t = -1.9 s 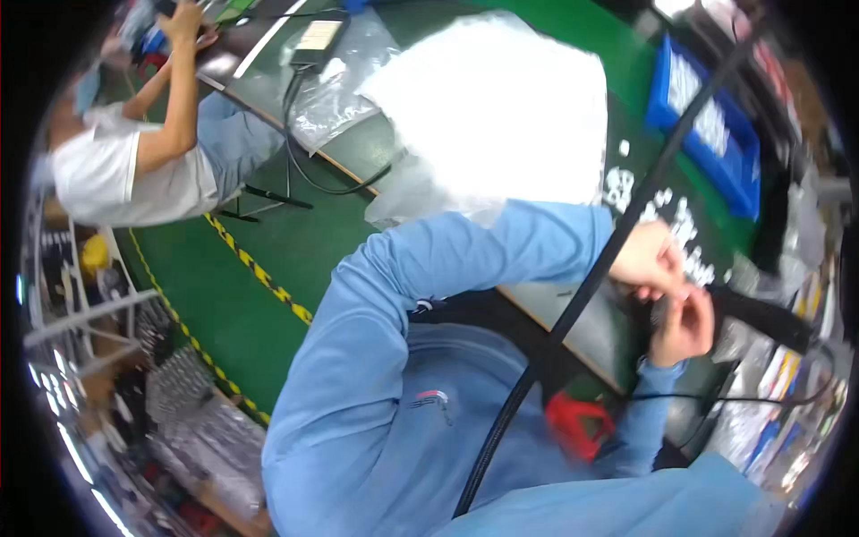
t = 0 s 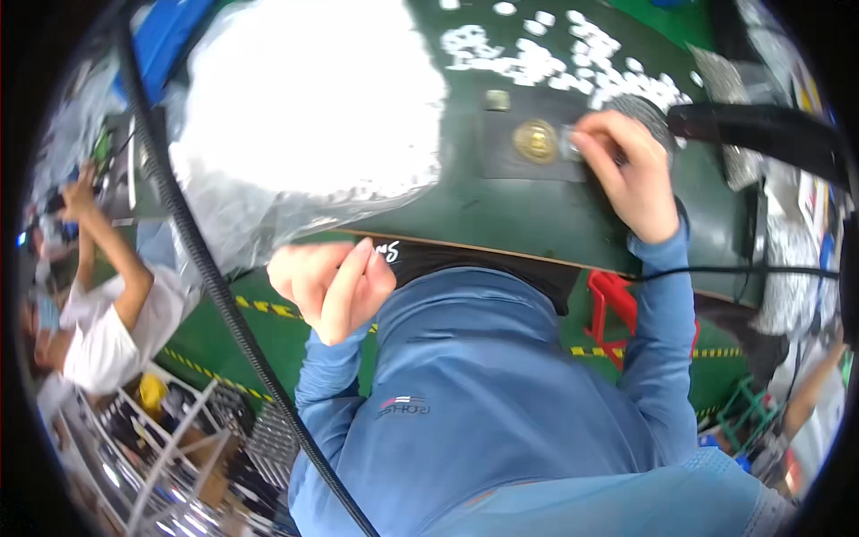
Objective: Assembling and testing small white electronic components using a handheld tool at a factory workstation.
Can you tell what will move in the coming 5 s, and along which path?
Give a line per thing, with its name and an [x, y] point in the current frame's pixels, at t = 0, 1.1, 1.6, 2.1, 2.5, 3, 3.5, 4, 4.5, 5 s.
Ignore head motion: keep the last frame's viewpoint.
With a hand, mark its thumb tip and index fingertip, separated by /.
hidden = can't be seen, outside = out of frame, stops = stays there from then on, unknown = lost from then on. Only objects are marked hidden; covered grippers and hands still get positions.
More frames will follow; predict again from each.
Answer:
large clear bag of white parts: [309, 107] [310, 114] [306, 92] [281, 74] [273, 43] [284, 42] [267, 47] stops
small white plastic cap: [569, 137] [584, 146] [587, 143] [582, 145] [576, 147] [566, 140] [572, 147] [568, 142] hidden hidden
left hand: [379, 244]/[377, 236] [425, 219]/[380, 177] [390, 158]/[373, 155] [358, 68]/[337, 71] [272, 26]/[250, 30] outside [231, 8]/[217, 12] [431, 29]/[416, 15] [594, 38]/[572, 35] [585, 42]/[567, 39]
right hand: [571, 137]/[578, 132] [594, 143]/[597, 138] [594, 141]/[599, 135] [589, 139]/[592, 135] [582, 145]/[586, 139] [575, 139]/[580, 134] [573, 148]/[578, 142] [574, 142]/[578, 138] [598, 138]/[599, 136] [593, 168]/[596, 137]

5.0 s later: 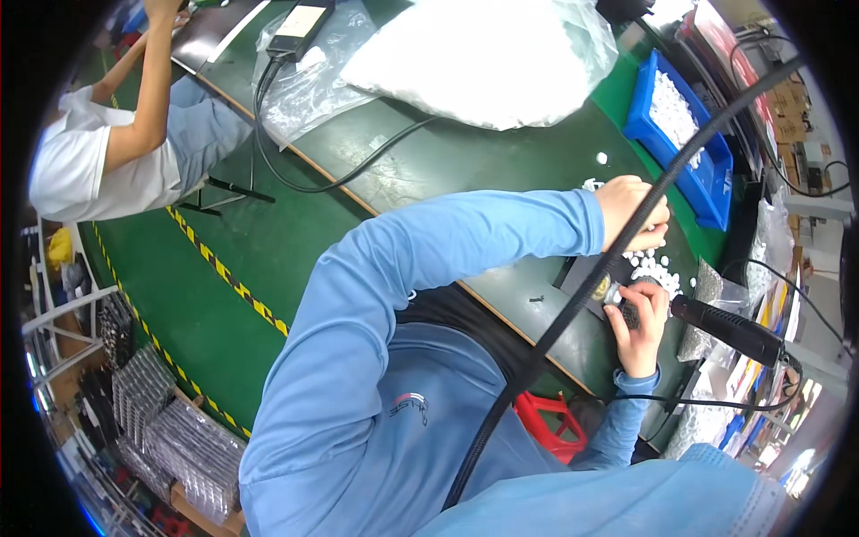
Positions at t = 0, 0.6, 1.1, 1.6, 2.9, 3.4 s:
small white plastic cap: hidden [620, 283] [623, 306] stops
white plastic forked bracket: hidden hidden hidden hidden [648, 297] [629, 299]
left hand: [660, 234]/[651, 225] [649, 223]/[643, 216] [622, 126]/[615, 118] [612, 189]/[619, 187] [606, 275]/[649, 255] [578, 276]/[639, 272]
right hand: [608, 310]/[624, 292] [600, 290]/[616, 282] [612, 294]/[627, 288] [649, 277]/[660, 276] [638, 301]/[660, 285] [618, 304]/[640, 296]

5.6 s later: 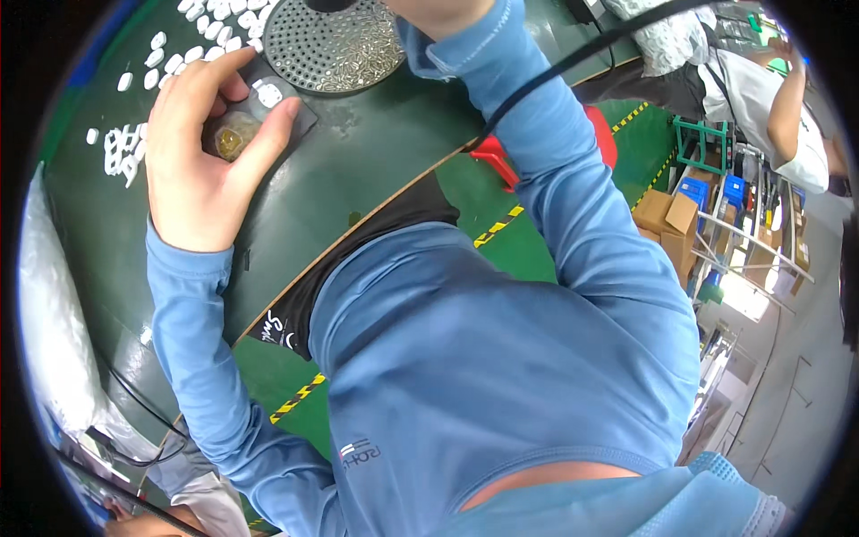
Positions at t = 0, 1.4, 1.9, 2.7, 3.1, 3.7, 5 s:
black electric screwdriver: hidden [287, 47] [287, 51] [289, 50] [304, 29] [286, 41] [267, 71]
white plastic forked bracket: [262, 86] [260, 91] [264, 90] [268, 89] [272, 84] [268, 84] [281, 81]
left hand: [281, 111]/[258, 52] [276, 111]/[258, 80] [277, 110]/[255, 84] [276, 106]/[254, 75] [276, 103]/[261, 73] [278, 101]/[262, 68] [290, 94]/[246, 88]

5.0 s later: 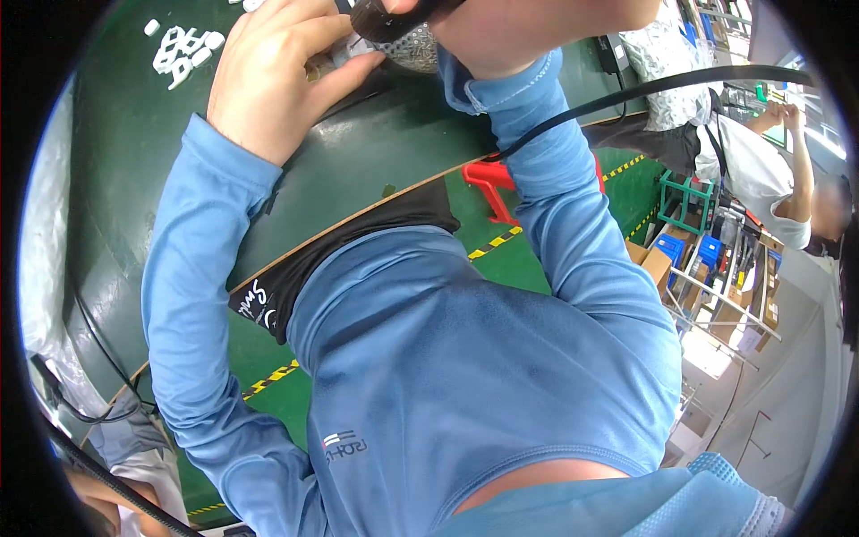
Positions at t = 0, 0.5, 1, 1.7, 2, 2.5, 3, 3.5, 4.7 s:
black electric screwdriver: [396, 16] outside outside outside outside outside outside outside outside
small white plastic cap: [360, 48] hidden hidden outside hidden hidden hidden hidden hidden
white plastic forked bracket: [357, 43] hidden hidden outside hidden hidden hidden hidden hidden
left hand: [358, 59]/[325, 37] [391, 58]/[373, 37] [400, 64]/[379, 40] [276, 5]/outside unknown

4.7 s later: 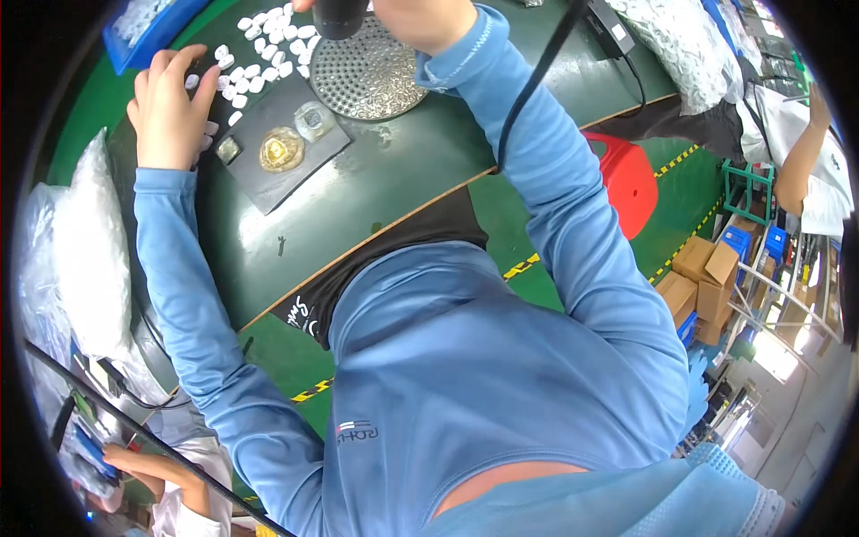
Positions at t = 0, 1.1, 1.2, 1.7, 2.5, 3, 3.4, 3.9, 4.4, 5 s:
small white plastic cap: [192, 82] [284, 104] [291, 99] [317, 117] [318, 112] [302, 125] stops
white plastic forked bracket: hidden hidden hidden hidden hidden [186, 154] [243, 117] [251, 100] [298, 100] [304, 114]
white plastic forked bracket: hidden hidden hidden hidden hidden hidden [231, 98] [237, 117] [245, 137] [245, 137]
left hand: [210, 67]/[199, 51] [249, 111]/[266, 50] [256, 114]/[276, 49] [218, 74]/[214, 62] [185, 130]/[179, 151] [196, 135]/[182, 154] [230, 121]/[232, 115] [244, 120]/[248, 112] [193, 119]/[209, 109] [220, 126]/[227, 111]

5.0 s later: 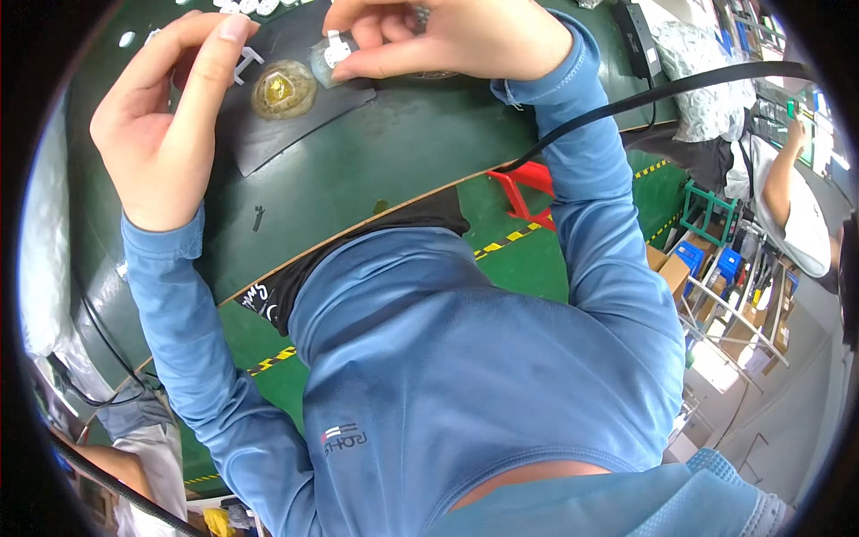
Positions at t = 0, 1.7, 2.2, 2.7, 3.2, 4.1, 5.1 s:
black electric screwdriver: hidden outside outside [410, 11] outside outside [402, 8]
left hand: [214, 42]/[226, 26] [330, 64]/[326, 29] [332, 71]/[320, 31] [335, 69]/[327, 28] [369, 58]/[366, 21] [345, 59]/[327, 27] [345, 68]/[334, 32]

